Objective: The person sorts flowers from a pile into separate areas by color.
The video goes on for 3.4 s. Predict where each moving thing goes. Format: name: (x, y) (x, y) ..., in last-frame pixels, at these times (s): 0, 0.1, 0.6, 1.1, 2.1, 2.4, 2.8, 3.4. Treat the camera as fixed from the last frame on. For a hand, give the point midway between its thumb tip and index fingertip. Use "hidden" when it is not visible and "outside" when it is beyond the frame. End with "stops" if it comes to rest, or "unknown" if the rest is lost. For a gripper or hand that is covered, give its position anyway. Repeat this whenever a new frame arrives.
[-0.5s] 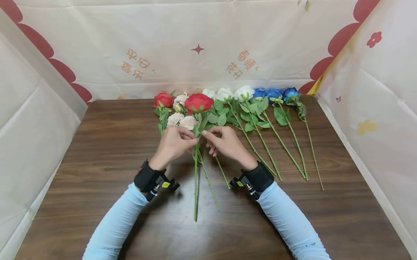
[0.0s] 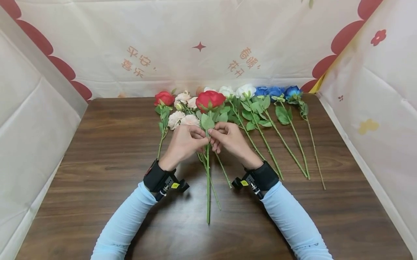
red rose with green stem: (208, 147) (208, 146) (210, 147) (210, 147) (135, 138) (140, 138) (142, 135) (142, 135)
left hand: (214, 138) (214, 138) (216, 138) (203, 132) (94, 104) (97, 104) (105, 105) (127, 109)
right hand: (215, 134) (214, 133) (216, 133) (216, 134) (142, 125) (150, 125) (152, 125) (178, 148)

